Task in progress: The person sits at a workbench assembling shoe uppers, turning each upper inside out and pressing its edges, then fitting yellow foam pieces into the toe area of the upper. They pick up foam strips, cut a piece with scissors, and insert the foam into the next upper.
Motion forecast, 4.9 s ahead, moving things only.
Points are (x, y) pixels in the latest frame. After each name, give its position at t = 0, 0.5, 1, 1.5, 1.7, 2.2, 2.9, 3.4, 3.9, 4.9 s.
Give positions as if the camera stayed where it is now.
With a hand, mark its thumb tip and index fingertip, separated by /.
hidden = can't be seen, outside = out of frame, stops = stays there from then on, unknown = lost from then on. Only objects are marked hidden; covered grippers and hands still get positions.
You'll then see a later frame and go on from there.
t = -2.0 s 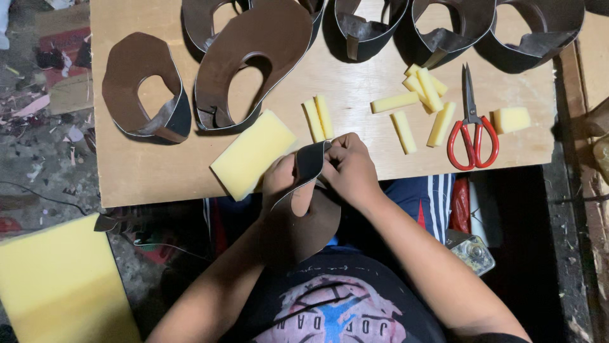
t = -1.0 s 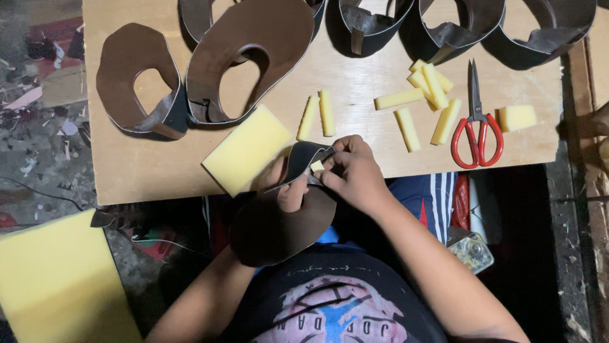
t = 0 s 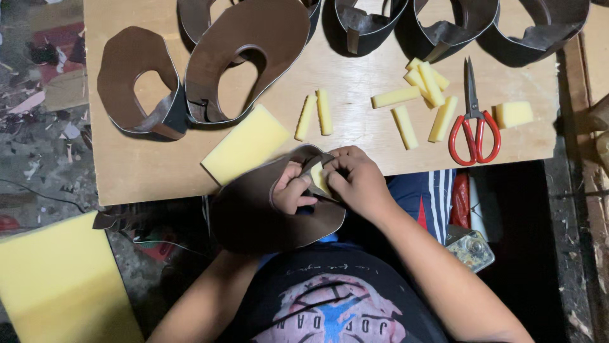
black and brown shoe upper: (274, 205) (325, 166) (290, 220) (287, 215) (280, 216) (303, 237) (307, 211) (297, 208) (317, 238) (308, 233)
left hand: (309, 173)/(314, 169) (307, 185)/(314, 180) (315, 187)/(328, 178) (321, 192)/(331, 180) (325, 195)/(335, 181) (329, 205)/(334, 191) (321, 197)/(332, 181) (325, 200)/(335, 181) (296, 177)/(306, 174) (287, 174)/(298, 165)
right hand: (328, 177)/(330, 170) (338, 177)/(345, 179) (338, 185)/(329, 186) (329, 190)/(328, 184) (325, 197)/(319, 185) (325, 201)/(324, 190) (331, 194)/(346, 192) (331, 192)/(337, 180) (333, 200)/(342, 193) (317, 211)/(317, 194)

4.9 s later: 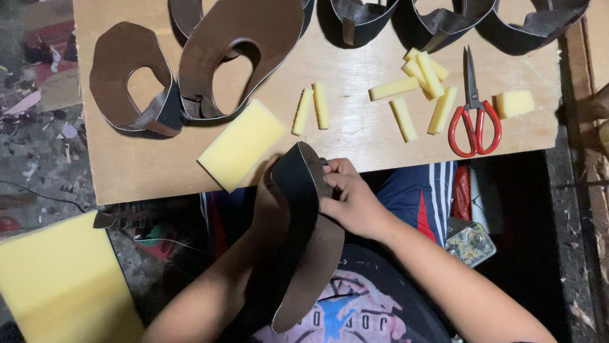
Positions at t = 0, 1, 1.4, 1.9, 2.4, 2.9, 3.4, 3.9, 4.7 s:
black and brown shoe upper: (306, 229) (309, 225) (309, 233) (298, 203) (305, 203) (283, 217) (316, 235) (323, 243) (324, 245)
left hand: (284, 169)/(295, 160) (309, 200)/(317, 196) (298, 178)/(307, 174) (309, 184)/(317, 178) (315, 187)/(326, 177) (316, 182)/(329, 179) (289, 177)/(299, 167) (303, 189)/(312, 185) (290, 182)/(304, 187)
right hand: (316, 206)/(315, 190) (321, 191)/(340, 187) (321, 187)/(329, 183) (329, 179)/(333, 167) (329, 178)/(341, 175) (330, 182)/(332, 181) (343, 181)/(346, 177) (337, 206)/(346, 198) (331, 200)/(339, 188)

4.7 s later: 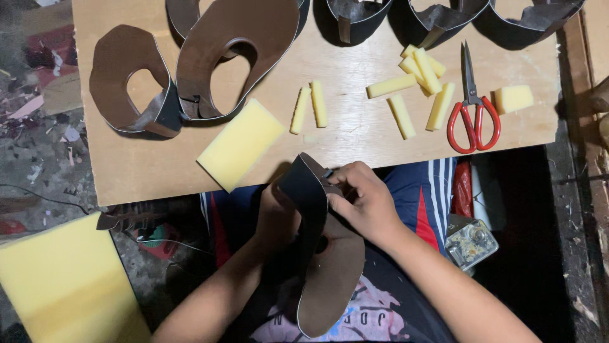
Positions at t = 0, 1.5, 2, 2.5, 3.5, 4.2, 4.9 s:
black and brown shoe upper: (324, 243) (307, 250) (322, 240) (325, 245) (363, 172) (372, 128) (404, 236)
left hand: (289, 180)/(303, 186) (303, 181)/(315, 184) (307, 178)/(313, 177) (312, 183)/(318, 184) (310, 168)/(325, 157) (312, 151)/(312, 149) (335, 192)/(339, 165)
right hand: (330, 198)/(338, 185) (336, 195)/(342, 193) (329, 202)/(337, 189) (334, 194)/(344, 185) (362, 164)/(358, 165) (353, 148)/(351, 140) (355, 165)/(351, 145)

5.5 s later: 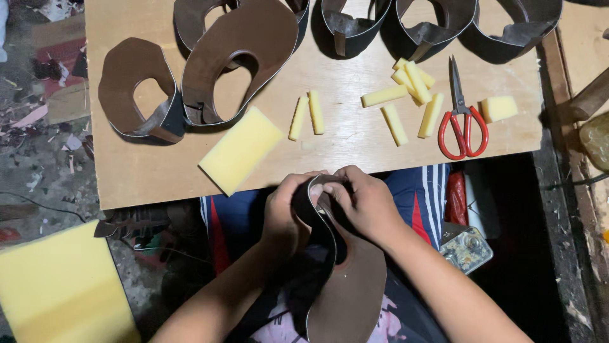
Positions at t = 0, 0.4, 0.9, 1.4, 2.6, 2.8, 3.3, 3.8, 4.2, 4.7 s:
black and brown shoe upper: (343, 257) (341, 255) (297, 248) (291, 243) (325, 263) (330, 264) (350, 212) (353, 185) (327, 134) (355, 111)
left hand: (318, 188)/(319, 181) (306, 187)/(308, 177) (315, 182)/(314, 171) (322, 193)/(322, 173) (312, 193)/(326, 182) (312, 196)/(323, 188) (295, 163)/(318, 153) (341, 181)/(351, 166) (335, 193)/(336, 178) (333, 199)/(336, 190)
right hand: (330, 187)/(339, 179) (335, 201)/(342, 194) (327, 196)/(330, 189) (329, 188)/(330, 184) (326, 197)/(331, 192) (335, 206)/(341, 199) (373, 161)/(375, 151) (356, 168)/(358, 154) (392, 171)/(376, 145) (353, 192)/(348, 171)

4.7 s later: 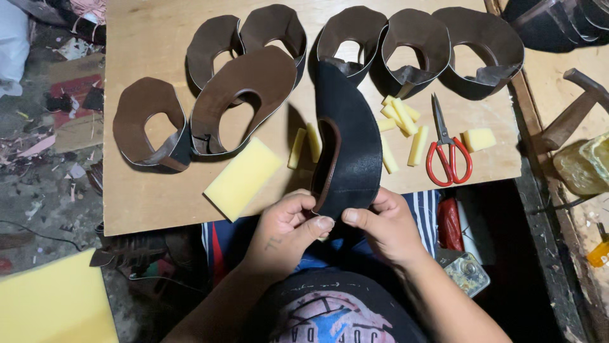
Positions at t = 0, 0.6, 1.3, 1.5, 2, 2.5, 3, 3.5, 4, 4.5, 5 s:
black and brown shoe upper: (347, 143) (354, 157) (291, 183) (256, 220) (312, 271) (310, 270) (313, 268) (303, 260) (255, 189) (145, 161) (80, 215)
black and brown shoe upper: (151, 125) (151, 125) (151, 125) (151, 125) (151, 125) (151, 125) (151, 125) (151, 125) (151, 125) (151, 125) (127, 126)
left hand: (329, 223)/(332, 214) (304, 190)/(314, 179) (301, 200)/(320, 199) (308, 207)/(321, 192) (313, 220)/(314, 211) (295, 211)/(304, 204) (302, 211)/(306, 211) (317, 219)/(322, 212) (286, 211)/(298, 205) (161, 232)/(149, 219) (118, 258)/(101, 256)
right hand: (347, 216)/(342, 197) (390, 192)/(365, 180) (338, 250)/(326, 231) (349, 214)/(346, 188) (332, 205)/(331, 190) (325, 224)/(329, 208) (324, 220)/(331, 221) (330, 214)/(330, 216) (332, 238)/(317, 223) (260, 227)/(233, 202) (180, 171)/(145, 152)

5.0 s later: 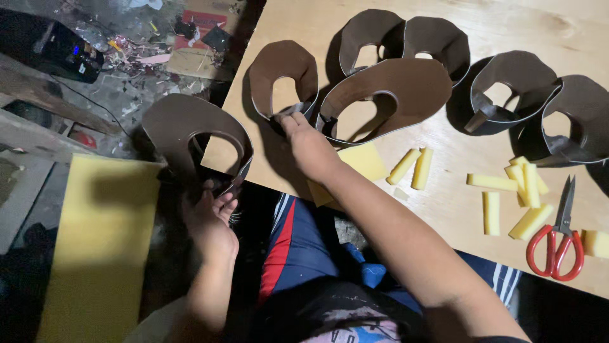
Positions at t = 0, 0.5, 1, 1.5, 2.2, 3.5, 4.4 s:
black and brown shoe upper: (198, 141) (262, 107) (270, 110) stops
black and brown shoe upper: (284, 84) (385, 98) (363, 240) (385, 206) (472, 292) (430, 214) (422, 220)
red-handled scissors: (560, 229) (560, 229) (560, 229) (560, 229) (507, 218) (420, 289) (416, 289)
left hand: (208, 191)/(193, 182) (262, 161)/(260, 149) (380, 218)/(398, 219) (369, 201)/(371, 199) (398, 209)/(400, 204) (382, 200)/(375, 201) (381, 201)/(378, 200)
right hand: (294, 141)/(277, 111) (378, 211)/(381, 194) (452, 279)/(450, 262) (540, 248)/(562, 253) (426, 258)/(429, 240) (414, 316)/(417, 308) (411, 317)/(413, 305)

